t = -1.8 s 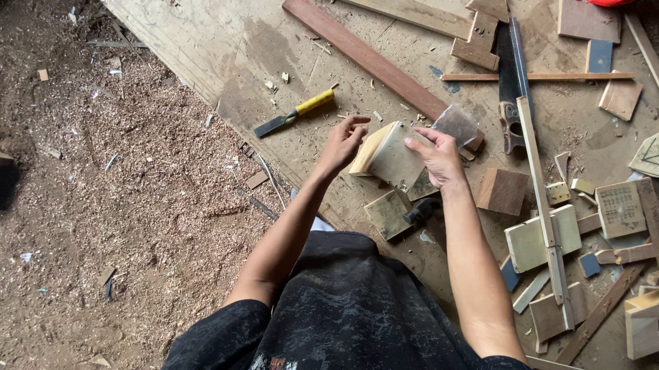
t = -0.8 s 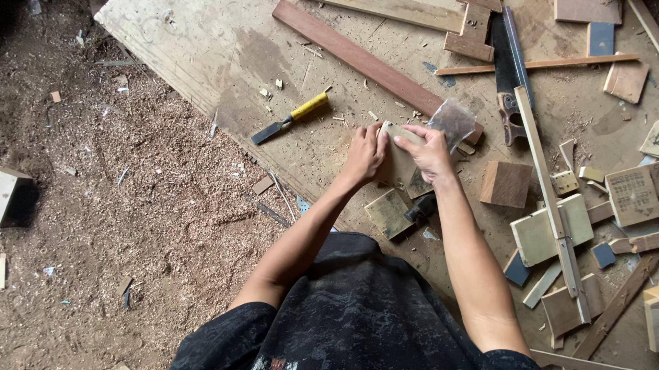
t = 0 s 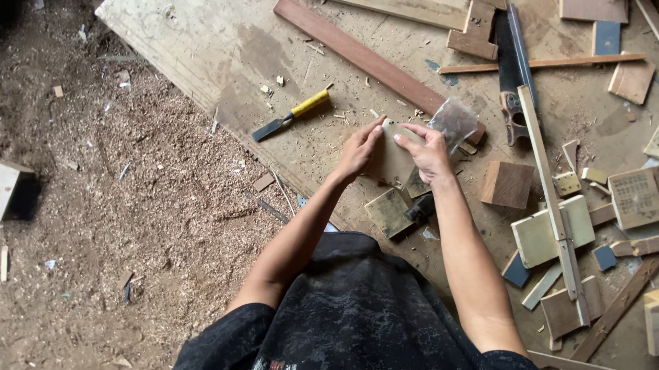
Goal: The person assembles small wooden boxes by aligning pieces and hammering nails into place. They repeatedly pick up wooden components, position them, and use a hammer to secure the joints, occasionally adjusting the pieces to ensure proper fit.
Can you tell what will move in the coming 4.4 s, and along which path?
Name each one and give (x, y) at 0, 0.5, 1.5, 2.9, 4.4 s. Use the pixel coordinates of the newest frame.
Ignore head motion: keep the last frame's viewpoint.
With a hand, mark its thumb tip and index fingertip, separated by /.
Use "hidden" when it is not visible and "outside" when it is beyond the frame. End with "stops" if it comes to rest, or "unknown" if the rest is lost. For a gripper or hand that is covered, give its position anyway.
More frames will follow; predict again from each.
claw hammer with wooden handle: (424, 208) (424, 208) (424, 208) (446, 164) (445, 182)
square wooden panel with nails: (398, 151) (395, 154) (402, 156) (396, 160) (395, 164)
left hand: (378, 129)/(384, 114) (380, 131)/(389, 115) (394, 138)/(391, 115) (381, 139)/(378, 119) (378, 146)/(377, 127)
right hand: (397, 138)/(400, 125) (400, 138)/(403, 123) (401, 142)/(405, 126) (438, 172)/(440, 174) (429, 190)/(436, 178)

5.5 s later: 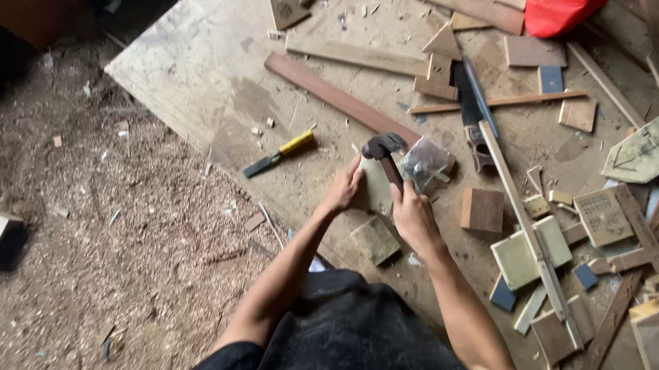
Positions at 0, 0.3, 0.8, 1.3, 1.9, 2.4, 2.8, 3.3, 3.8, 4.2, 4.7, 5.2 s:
claw hammer with wooden handle: (397, 181) (397, 182) (425, 179) (418, 186) (425, 182) (436, 187) (435, 189) (426, 189) (425, 186) (438, 198) (429, 200) (419, 202)
square wooden panel with nails: (377, 184) (377, 186) (380, 181) (384, 179) (393, 174) (404, 183) (406, 189) (394, 176) (392, 177) (412, 199) (398, 193) (386, 186)
partly assembled wooden box: hidden hidden (358, 172) (360, 173) (365, 174) (373, 186) (372, 190) (367, 177) (366, 179) (353, 176) (352, 184) (359, 184)
left hand: (360, 167)/(360, 151) (362, 170)/(362, 154) (367, 199)/(360, 144) (362, 211)/(373, 144) (363, 204)/(376, 144) (387, 220)/(376, 156) (389, 229)/(376, 163) (379, 210)/(371, 147) (377, 214)/(368, 152) (396, 237)/(386, 172) (382, 229)/(372, 164) (372, 217)/(365, 156)
right hand: (393, 185)/(400, 187) (397, 186)/(403, 186) (421, 184)/(425, 194) (388, 187)/(407, 181) (401, 178)/(414, 172) (414, 184)/(423, 178) (417, 189)/(424, 185) (405, 179)/(413, 174) (402, 181)/(412, 175) (422, 200)/(425, 194) (408, 194)/(415, 192) (397, 189)/(406, 192)

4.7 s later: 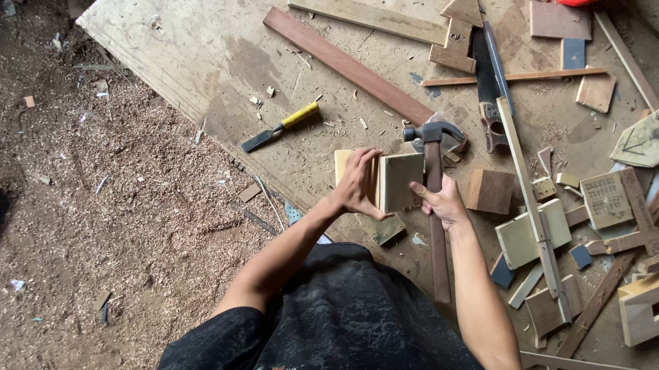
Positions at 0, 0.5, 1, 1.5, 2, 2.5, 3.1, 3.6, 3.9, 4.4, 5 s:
claw hammer with wooden handle: (435, 190) (424, 192) (426, 196) (429, 200) (428, 214) (419, 215) (388, 211) (395, 210) (405, 218) (423, 221) (441, 228)
square wooden panel with nails: (402, 182) (390, 175) (356, 148) (352, 152) (363, 137) (364, 155) (345, 167) (359, 173) (368, 176) (386, 183) (375, 203)
partly assembled wooden box: (353, 173) (361, 173) (331, 175) (328, 168) (323, 161) (327, 185) (326, 204) (318, 203) (322, 205) (327, 188) (323, 197)
left hand: (384, 219)/(375, 152) (374, 208)/(367, 142) (343, 149)/(341, 118) (354, 186)/(333, 113) (322, 145)/(321, 136) (325, 167)/(316, 171) (337, 189)/(328, 191) (330, 186)/(314, 185) (332, 189)/(331, 178) (335, 175)/(328, 163) (345, 159)/(323, 174)
right hand: (413, 184)/(420, 180) (401, 179)/(410, 180) (412, 178)/(411, 172) (419, 180)/(414, 177) (419, 199)/(420, 199) (409, 216)/(413, 217) (383, 219)/(388, 222) (393, 220)/(396, 228) (397, 219)/(402, 232) (408, 221)/(421, 221) (357, 242)/(397, 187)

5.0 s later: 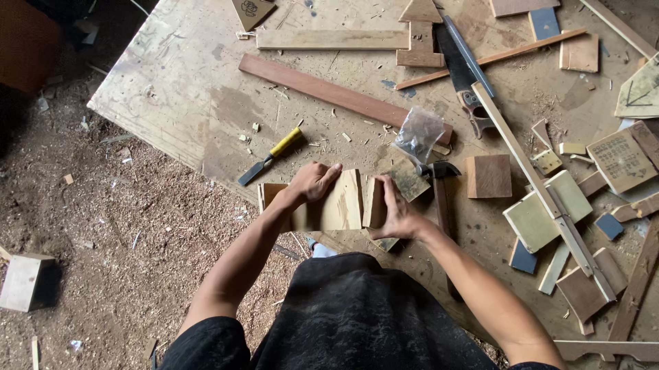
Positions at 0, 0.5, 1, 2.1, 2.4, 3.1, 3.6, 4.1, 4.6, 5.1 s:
claw hammer with wooden handle: (443, 213) (443, 213) (440, 208) (388, 195) (388, 203) (394, 229) (389, 225) (394, 227) (391, 229) (387, 232)
square wooden panel with nails: (374, 201) (373, 216) (355, 178) (342, 142) (332, 151) (378, 165) (358, 142) (352, 150) (340, 149) (347, 147)
partly assembled wooden box: (325, 206) (325, 217) (314, 202) (306, 185) (310, 192) (321, 186) (314, 179) (318, 187) (317, 191) (313, 188)
left hand: (338, 166)/(322, 184) (340, 178)/(325, 199) (312, 161)/(308, 182) (286, 149)/(294, 167) (290, 162)/(292, 176) (306, 152)/(307, 165) (295, 145)/(303, 164) (299, 155)/(303, 170) (300, 163)/(302, 170) (296, 154)/(299, 167)
right hand: (367, 244)/(389, 180) (370, 255)/(387, 190) (419, 210)/(447, 189) (385, 197)/(398, 206) (385, 206)/(395, 213) (385, 231)/(396, 239) (382, 225)/(394, 232) (389, 226)/(398, 232) (388, 227)/(400, 230) (379, 232)/(391, 233)

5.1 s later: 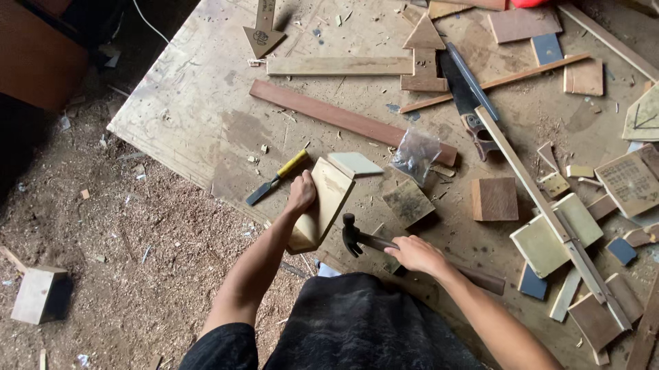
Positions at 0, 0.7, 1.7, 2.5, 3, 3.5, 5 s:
claw hammer with wooden handle: (394, 249) (395, 241) (395, 252) (399, 221) (402, 234) (412, 236) (385, 208)
square wooden panel with nails: (356, 163) (357, 167) (341, 159) (354, 161) (378, 185) (366, 175) (428, 202)
partly assembled wooden box: (322, 203) (321, 208) (318, 207) (317, 205) (317, 208) (320, 202) (312, 218)
left hand: (306, 169)/(309, 182) (307, 180)/(308, 183) (305, 174)/(306, 177) (301, 175)/(307, 183) (307, 183)/(307, 182) (314, 174)/(312, 173) (296, 182)/(297, 188)
right hand: (386, 248)/(399, 250) (389, 239)/(401, 246) (390, 253)/(401, 253) (396, 227)/(406, 233) (399, 237)/(408, 242) (410, 241)/(423, 242) (426, 213)/(413, 165)

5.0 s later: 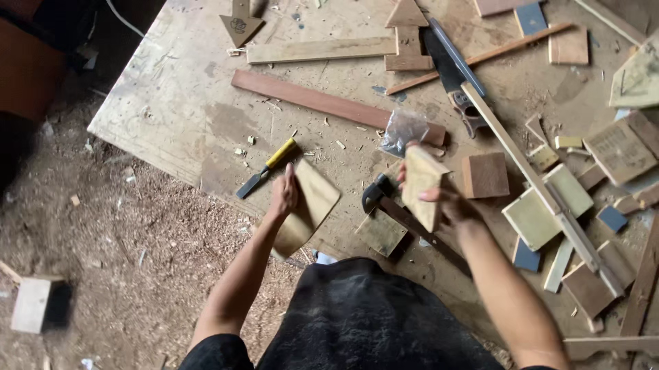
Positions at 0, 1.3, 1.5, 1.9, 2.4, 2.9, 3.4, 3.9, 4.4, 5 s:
square wooden panel with nails: (423, 187) (416, 201) (412, 200) (376, 179) (362, 169) (383, 172) (386, 178) (374, 193) (368, 177) (378, 164)
partly assembled wooden box: (307, 206) (336, 164) (336, 169) (330, 173) stops
left hand: (291, 171)/(293, 178) (327, 171)/(324, 163) (334, 184)/(327, 165) (340, 189)/(330, 162) (361, 182)/(326, 153) (386, 187)/(374, 163) (379, 188)/(370, 166) (377, 189)/(373, 168) (377, 214)/(390, 201) (330, 173)/(317, 147)
right hand: (421, 197)/(408, 150) (424, 169)/(397, 172) (419, 171)/(399, 176) (393, 168)/(388, 159) (383, 171)/(393, 168) (383, 190)/(391, 191) (366, 204)/(386, 195) (364, 216)/(378, 197) (392, 185)/(380, 180) (381, 188)/(382, 172)

